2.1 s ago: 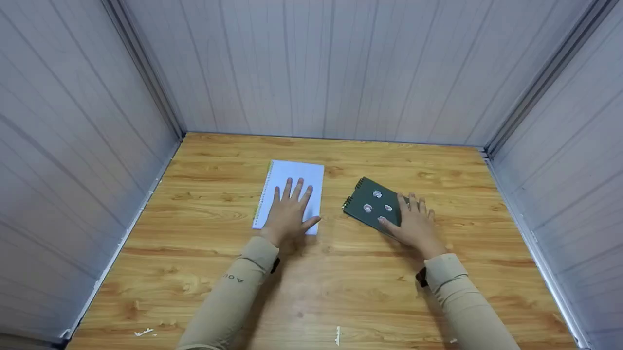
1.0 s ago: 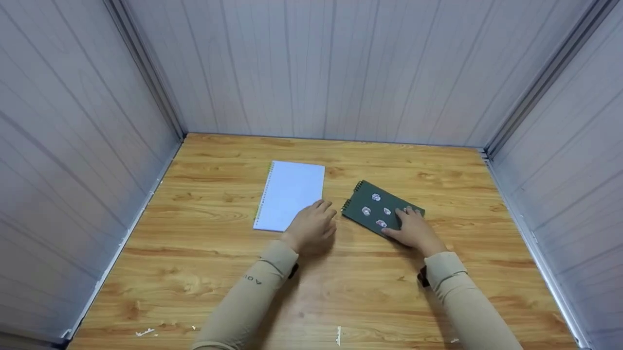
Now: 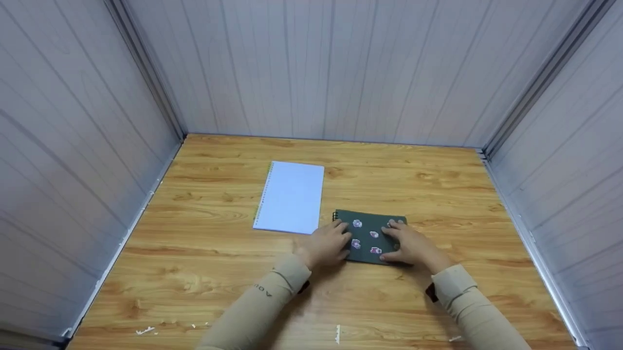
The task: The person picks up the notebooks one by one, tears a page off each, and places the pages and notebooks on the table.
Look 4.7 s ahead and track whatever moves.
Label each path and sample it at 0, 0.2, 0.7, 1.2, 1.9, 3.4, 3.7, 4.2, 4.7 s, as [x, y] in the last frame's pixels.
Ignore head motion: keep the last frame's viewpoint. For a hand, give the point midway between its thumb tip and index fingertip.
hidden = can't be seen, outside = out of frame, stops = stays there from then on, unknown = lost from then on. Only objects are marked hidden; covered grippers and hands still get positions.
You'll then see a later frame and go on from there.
dark green spiral notebook with stickers: [370, 236] [370, 242] [371, 246] [372, 246] [372, 245] [369, 238] [366, 241] [353, 242] [348, 241]
left hand: [347, 243] [348, 250] [350, 256] [349, 260] [350, 260] [359, 238] [352, 233] [326, 218] [287, 216]
right hand: [378, 241] [377, 245] [379, 243] [388, 229] [395, 225] [389, 202] [376, 225] [371, 246] [383, 245]

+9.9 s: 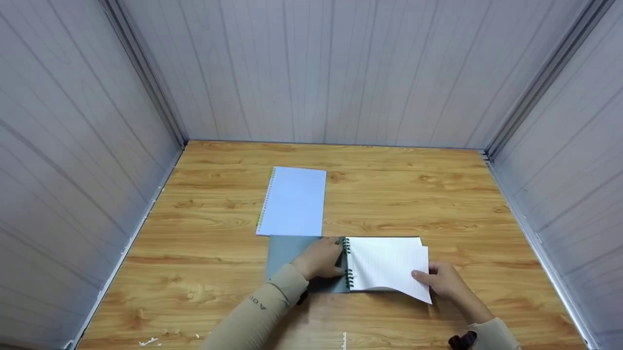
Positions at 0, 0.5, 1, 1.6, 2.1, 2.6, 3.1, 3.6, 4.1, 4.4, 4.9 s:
white lined notebook page: [389, 266] [394, 273] [397, 276] [402, 280] [425, 281] [436, 238] [453, 206] [453, 214] stops
left hand: [338, 262] [338, 261] [339, 265] [337, 265] [336, 267] [337, 265] [337, 264] [337, 264] [338, 263] [338, 259] [302, 247]
right hand: [410, 273] [414, 278] [420, 280] [426, 284] [450, 277] [469, 236] [481, 210] [482, 212] [485, 226] [484, 224] [446, 205]

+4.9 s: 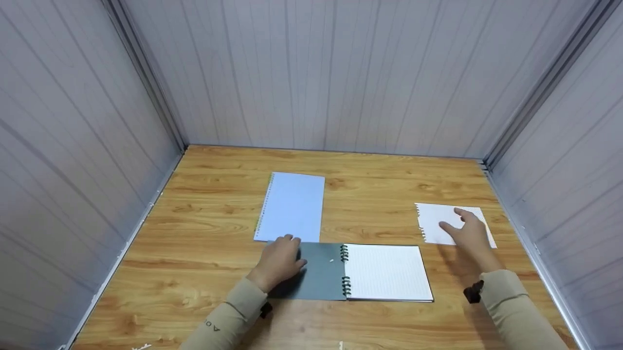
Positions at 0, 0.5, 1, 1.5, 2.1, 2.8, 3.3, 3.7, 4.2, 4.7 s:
dark green spiral notebook with stickers: [346, 271] [346, 271] [346, 271] [347, 270] [365, 269] [381, 263] [387, 266] [386, 271] stops
left hand: [300, 253] [279, 269] [278, 256] [281, 234] [319, 244] [369, 268] [369, 281] [349, 279] [348, 284] [349, 270]
right hand: [445, 214] [405, 245] [393, 270] [394, 271] [393, 271] [400, 225] [416, 240] [417, 255] [390, 256] [375, 262]

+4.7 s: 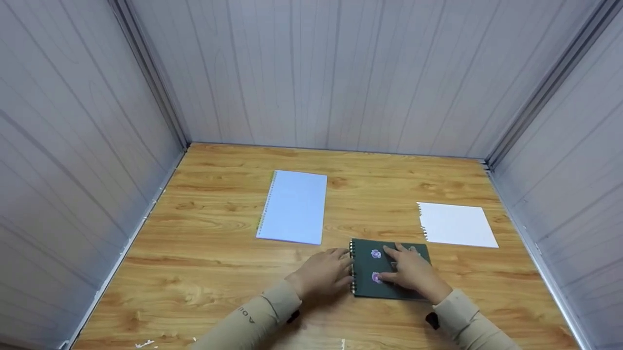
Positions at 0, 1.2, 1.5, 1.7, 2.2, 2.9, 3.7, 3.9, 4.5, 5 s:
dark green spiral notebook with stickers: [392, 269] [456, 274] stops
light blue spiral notebook: [293, 207] [295, 207] [295, 207] [299, 208] [323, 222] [337, 233] [343, 242] [347, 247] stops
left hand: [351, 268] [287, 222] [291, 226] [296, 228] [321, 244] [324, 238] [328, 244] [331, 249] stops
right hand: [377, 260] [440, 262] [425, 243] [410, 229] [374, 222] [350, 225] [352, 247] [356, 252] [366, 242] [367, 235]

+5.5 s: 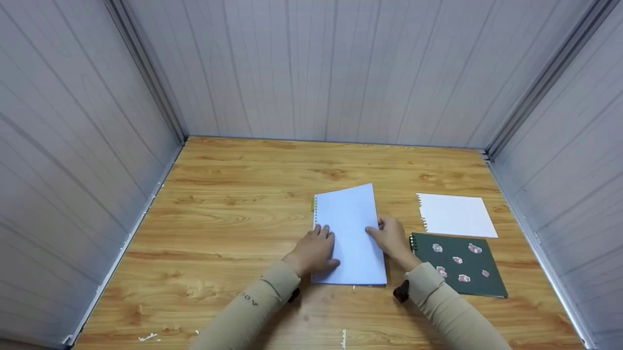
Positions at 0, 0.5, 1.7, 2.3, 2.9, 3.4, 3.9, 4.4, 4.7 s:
light blue spiral notebook: [348, 237] [348, 235] [335, 238] [318, 237] stops
left hand: [334, 246] [347, 258] [308, 219] [259, 221] [253, 238] [285, 213] [307, 213] stops
right hand: [369, 228] [368, 218] [352, 242] [352, 242] [352, 242] [352, 215] [357, 208] stops

